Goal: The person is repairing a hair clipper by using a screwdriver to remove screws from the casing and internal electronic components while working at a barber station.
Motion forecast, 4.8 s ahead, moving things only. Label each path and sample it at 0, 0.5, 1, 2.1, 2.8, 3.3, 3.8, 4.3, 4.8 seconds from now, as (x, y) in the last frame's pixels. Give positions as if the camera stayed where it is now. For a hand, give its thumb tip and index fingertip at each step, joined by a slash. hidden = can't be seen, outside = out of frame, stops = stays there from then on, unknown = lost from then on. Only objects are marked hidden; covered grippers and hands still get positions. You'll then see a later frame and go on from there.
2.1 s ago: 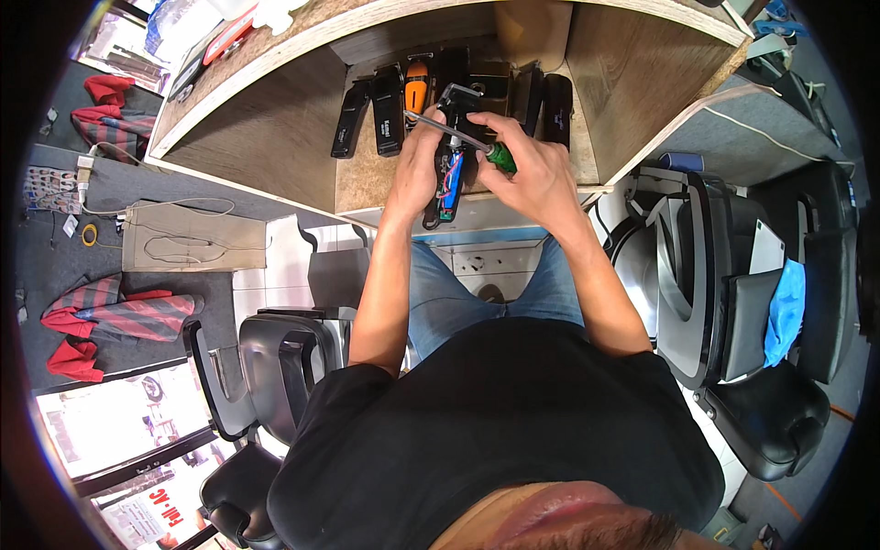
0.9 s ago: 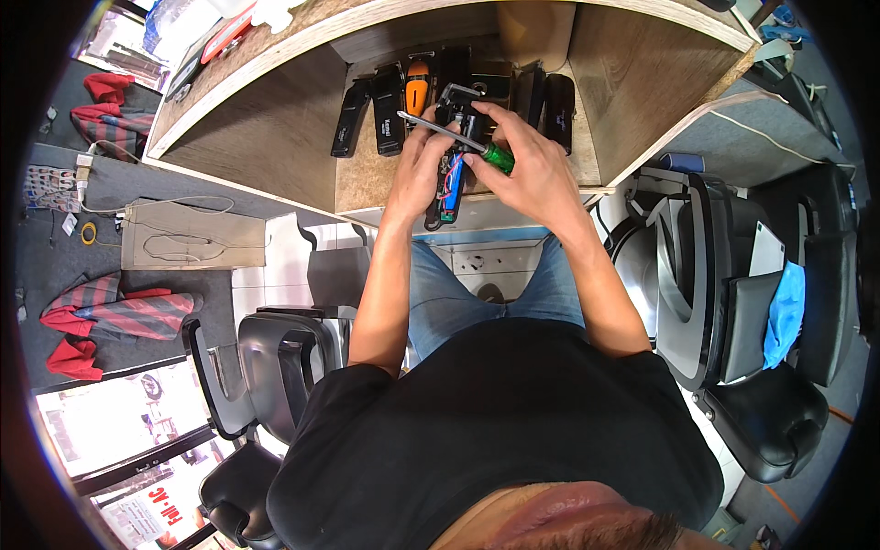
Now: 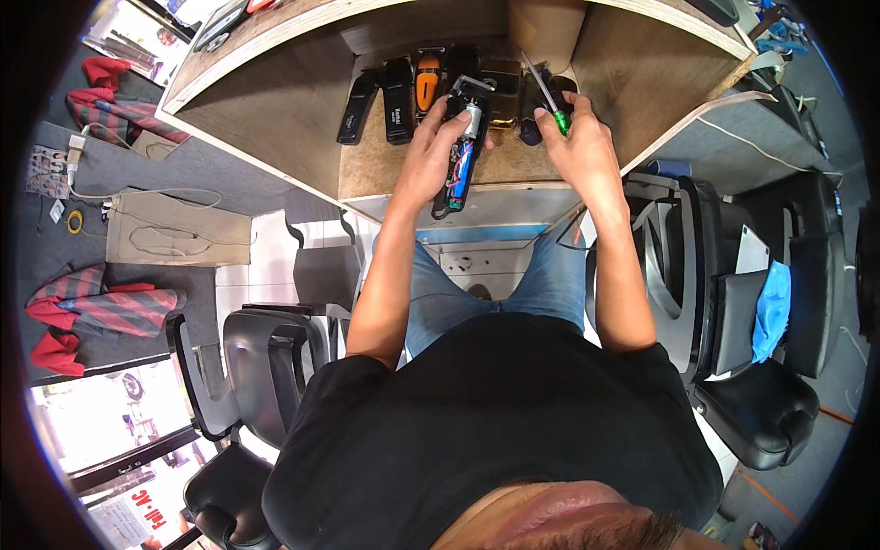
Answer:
green-handled screwdriver: (547, 96) (522, 123) (539, 155) (491, 112) (481, 113) stops
left hand: (464, 112)/(476, 109) (458, 114)/(475, 113) (458, 115)/(476, 113) (445, 122)/(462, 111) (430, 120)/(455, 98) (432, 122)/(451, 98) (434, 119)/(451, 98) (440, 119)/(459, 97) (452, 113)/(461, 93)
right hand: (542, 114)/(567, 101) (534, 152)/(547, 129) (548, 190)/(548, 162) (498, 143)/(502, 119) (492, 144)/(495, 121) unknown

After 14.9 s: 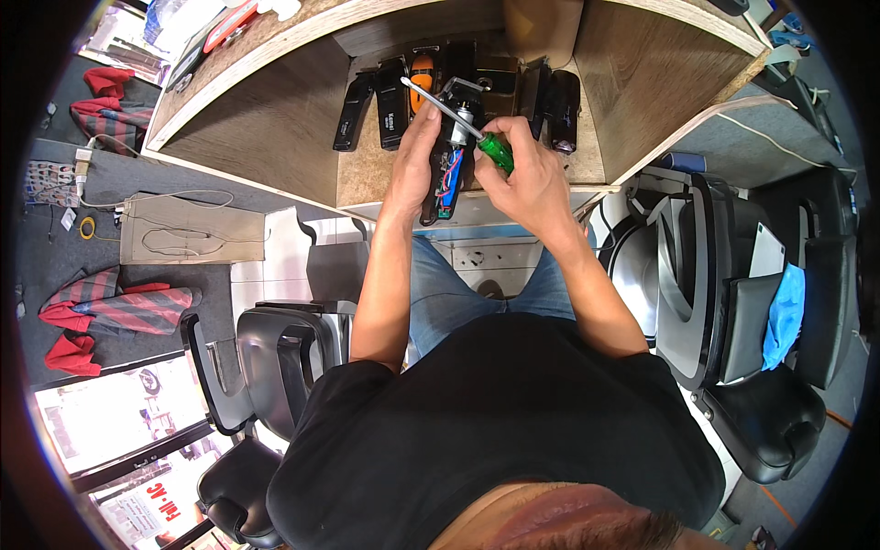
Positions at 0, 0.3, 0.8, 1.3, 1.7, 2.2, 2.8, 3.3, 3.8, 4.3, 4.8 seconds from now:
left hand: (431, 112)/(445, 102) (432, 112)/(446, 101) (430, 113)/(444, 103) (431, 113)/(446, 102) (433, 112)/(446, 101) (431, 112)/(446, 100) (431, 113)/(444, 101) (433, 112)/(445, 100) (427, 110)/(455, 110) (405, 101)/(462, 128) (398, 102)/(462, 126)

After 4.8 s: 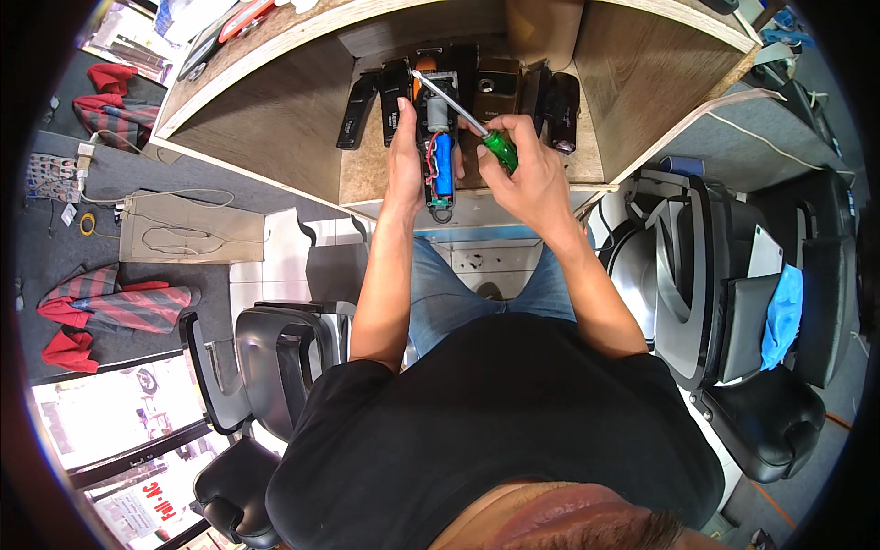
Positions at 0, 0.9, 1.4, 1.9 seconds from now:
opened hair clipper with blue battery: (439, 147) (456, 155) stops
left hand: (401, 101)/(464, 126) (445, 115)/(452, 104) (448, 115)/(457, 106) (444, 111)/(460, 110)

